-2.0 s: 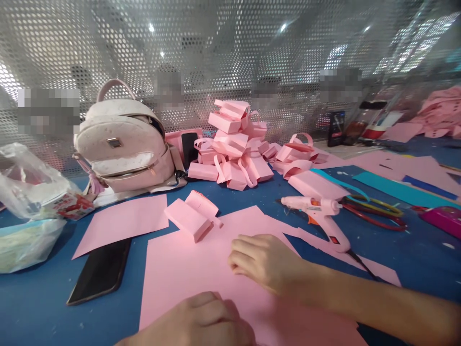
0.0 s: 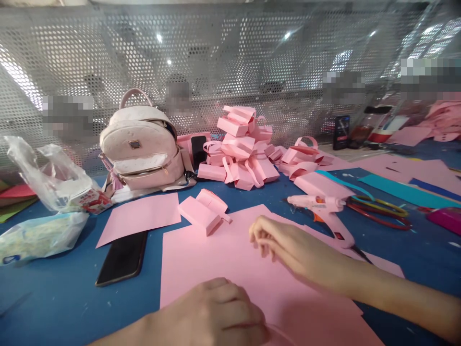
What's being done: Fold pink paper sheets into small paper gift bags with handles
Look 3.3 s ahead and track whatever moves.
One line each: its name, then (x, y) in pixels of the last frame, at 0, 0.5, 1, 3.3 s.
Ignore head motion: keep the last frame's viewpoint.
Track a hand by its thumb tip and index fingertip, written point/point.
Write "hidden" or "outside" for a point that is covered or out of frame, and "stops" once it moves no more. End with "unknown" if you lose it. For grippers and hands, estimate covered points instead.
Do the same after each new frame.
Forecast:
narrow pink paper strip: (277, 334) (283, 337) (281, 297) (256, 272)
left hand: outside/(271, 333) outside/(285, 337) (255, 329)/(274, 316) (243, 273)/(241, 276)
right hand: (260, 238)/(261, 249) (314, 260)/(313, 277) unknown

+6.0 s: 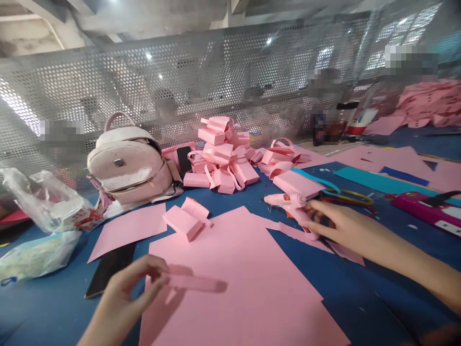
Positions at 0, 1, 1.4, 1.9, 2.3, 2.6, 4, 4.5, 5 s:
pink hot glue gun: (294, 206) (247, 224) (225, 233) (217, 233) (233, 203) (236, 201) (224, 231) (217, 236) (207, 242)
narrow pink paper strip: (193, 283) (224, 294) (223, 285) (221, 287) (219, 281) (217, 278) (220, 283) stops
left hand: (169, 274)/(165, 279) (196, 290)/(208, 276) (198, 283)/(208, 270) (197, 282)/(207, 270) (201, 282)/(208, 270) (200, 281)/(209, 270) (202, 284)/(213, 281) (210, 300)/(220, 296) unknown

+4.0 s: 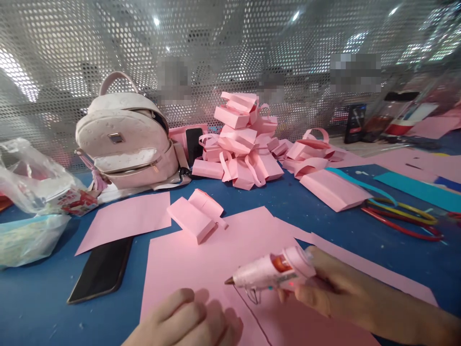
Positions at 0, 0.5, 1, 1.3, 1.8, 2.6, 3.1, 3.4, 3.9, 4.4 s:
pink hot glue gun: (281, 269) (275, 278) (269, 283) (267, 286) (268, 290) (274, 301) (283, 317) (289, 324) outside hidden
narrow pink paper strip: (248, 317) (248, 317) (245, 322) (244, 326) (245, 333) outside stops
left hand: (222, 319)/(238, 316) (233, 343)/(243, 333) unknown
right hand: (285, 281)/(284, 294) (280, 298)/(266, 300) (275, 307)/(322, 334) (276, 311)/(322, 345) (278, 317)/outside (283, 328)/outside outside outside outside unknown

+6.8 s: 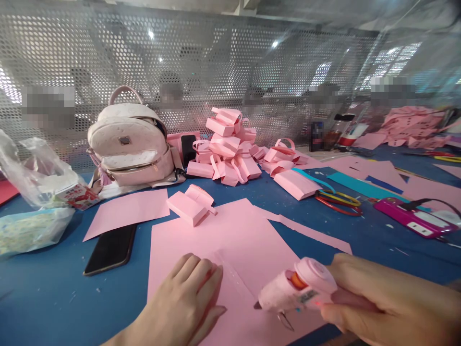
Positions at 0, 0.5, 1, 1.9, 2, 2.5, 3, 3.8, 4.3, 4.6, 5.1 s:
pink hot glue gun: (303, 286) (293, 202) (300, 198) stops
narrow pink paper strip: (236, 281) (236, 281) (239, 275) (245, 274) (245, 274) (244, 278) (194, 233) (183, 237) (197, 252) (200, 249) (202, 248)
folded pink paper bag: (191, 206) (191, 206) (191, 206) (191, 206) (191, 206) (191, 206) (191, 206) (186, 214) (198, 228) stops
left hand: (222, 303)/(225, 273) (212, 279)/(219, 277) (212, 249)/(216, 254) (221, 245)/(223, 249) (221, 246)/(221, 249) (215, 244)/(214, 253) (167, 215)/(167, 226) (161, 250)/(156, 245) (173, 247)/(177, 250) (178, 247)/(178, 247) (181, 248)/(181, 246)
right hand: (316, 298)/(336, 309) (290, 207)/(293, 226) (299, 205)/(297, 209) (379, 213)/(377, 221) (376, 213)/(374, 222) (305, 270)/(309, 281) (242, 216)/(231, 215) (200, 212)/(200, 214) (212, 219)/(214, 224) (213, 221)/(213, 225) (212, 223)/(210, 226)

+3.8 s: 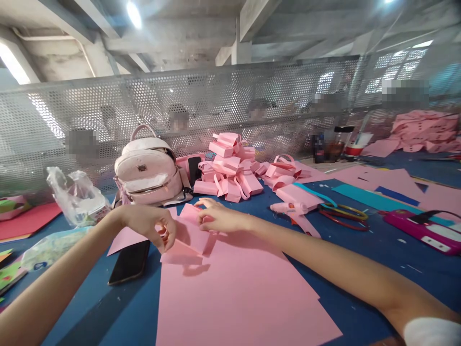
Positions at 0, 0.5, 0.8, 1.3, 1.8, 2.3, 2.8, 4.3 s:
narrow pink paper strip: (186, 249) (197, 262) (199, 259) (202, 259) (203, 256) (203, 257) (204, 254) (205, 251)
folded pink paper bag: (192, 231) (202, 244) (202, 244) (202, 244) (203, 244) (203, 246) (204, 245) (203, 250)
left hand: (169, 259)/(165, 256) (178, 258)/(181, 261) (182, 257)/(182, 258) (184, 258)/(184, 258) (176, 249)/(179, 251) (176, 248)/(177, 249) (180, 240)/(181, 238) (197, 264)/(192, 240)
right hand: (202, 228)/(202, 230) (212, 234)/(213, 238) (212, 236)/(212, 239) (212, 238)/(210, 240) (210, 240)/(210, 242) (211, 240)/(213, 243) (214, 237)/(214, 241) (235, 249)/(223, 250)

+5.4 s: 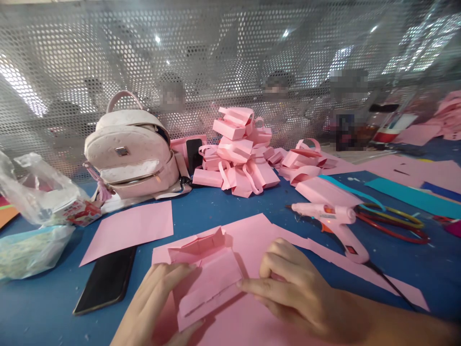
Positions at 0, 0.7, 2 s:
narrow pink paper strip: (212, 297) (205, 300) (193, 323)
folded pink paper bag: (207, 277) (205, 277) (198, 288)
left hand: (198, 312)/(192, 269) (196, 309)/(191, 265) (197, 324)/(189, 275)
right hand: (261, 285)/(242, 286) (257, 345)/(221, 287) outside/(201, 315)

